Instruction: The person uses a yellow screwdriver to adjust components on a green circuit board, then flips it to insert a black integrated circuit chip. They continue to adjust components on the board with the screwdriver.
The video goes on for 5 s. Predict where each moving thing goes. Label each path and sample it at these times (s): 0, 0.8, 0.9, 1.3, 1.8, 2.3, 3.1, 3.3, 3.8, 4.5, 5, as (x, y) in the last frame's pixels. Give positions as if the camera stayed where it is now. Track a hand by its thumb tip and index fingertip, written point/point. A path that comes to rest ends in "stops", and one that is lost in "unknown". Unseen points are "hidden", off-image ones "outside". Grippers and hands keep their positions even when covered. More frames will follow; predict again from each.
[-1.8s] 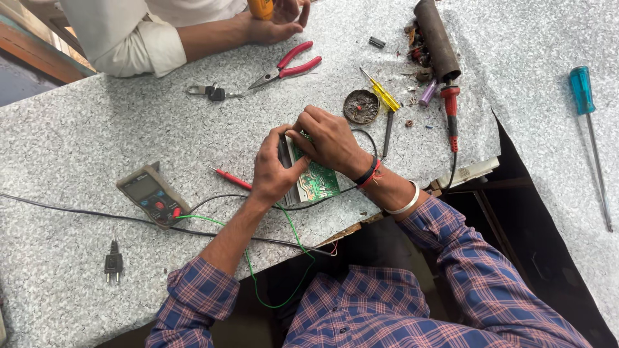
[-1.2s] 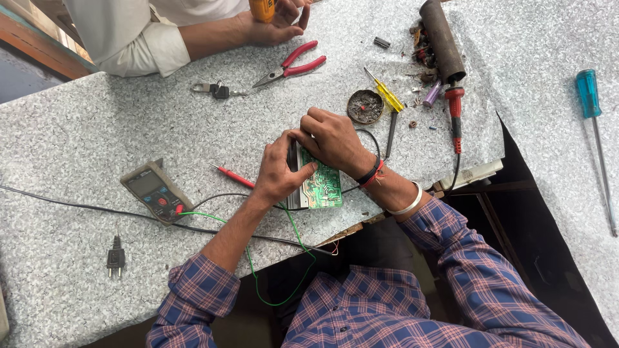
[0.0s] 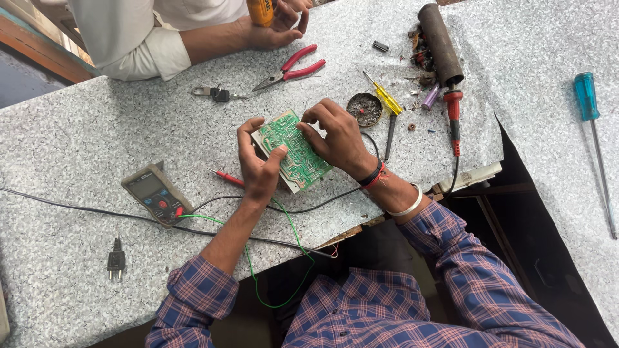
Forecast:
green circuit board: (293, 151) (299, 168) (299, 169) (298, 169) (299, 168) (298, 169) (277, 152) (272, 143) (274, 132) (299, 140) (288, 132)
left hand: (283, 148)/(262, 120) (291, 154)/(285, 135) (291, 153)/(285, 134) (287, 151)/(283, 135) (287, 150)/(283, 134) (286, 151)/(281, 134) (263, 149)/(247, 128) (258, 151)/(228, 134) (262, 144)/(224, 128) (298, 151)/(284, 145) (263, 125)/(269, 132)
right hand: (299, 126)/(307, 122) (302, 122)/(307, 118) (301, 122)/(308, 119) (301, 124)/(305, 119) (299, 130)/(303, 125) (298, 134)/(301, 128) (300, 134)/(299, 129) (300, 133)/(302, 132) (310, 118)/(310, 121) (318, 109)/(321, 106) (316, 110)/(322, 108)

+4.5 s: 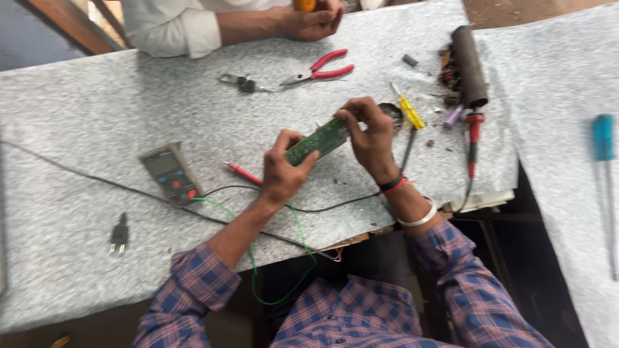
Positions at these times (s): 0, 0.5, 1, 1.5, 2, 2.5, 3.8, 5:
green circuit board: (317, 141) (308, 132) (313, 131) (311, 132) (304, 133) (279, 123) stops
left hand: (315, 153)/(302, 144) (285, 122)/(288, 130) (290, 123)/(294, 133) (309, 135)/(296, 133) (303, 136)/(289, 141) (280, 122)/(271, 127) (284, 126)/(273, 131) (249, 127)/(231, 108)
right hand: (341, 113)/(344, 111) (339, 114)/(345, 114) (340, 117)/(342, 113) (338, 121)/(339, 116) (320, 136)/(325, 129) (298, 121)/(298, 113) (306, 129)/(309, 120) (317, 107)/(325, 109)

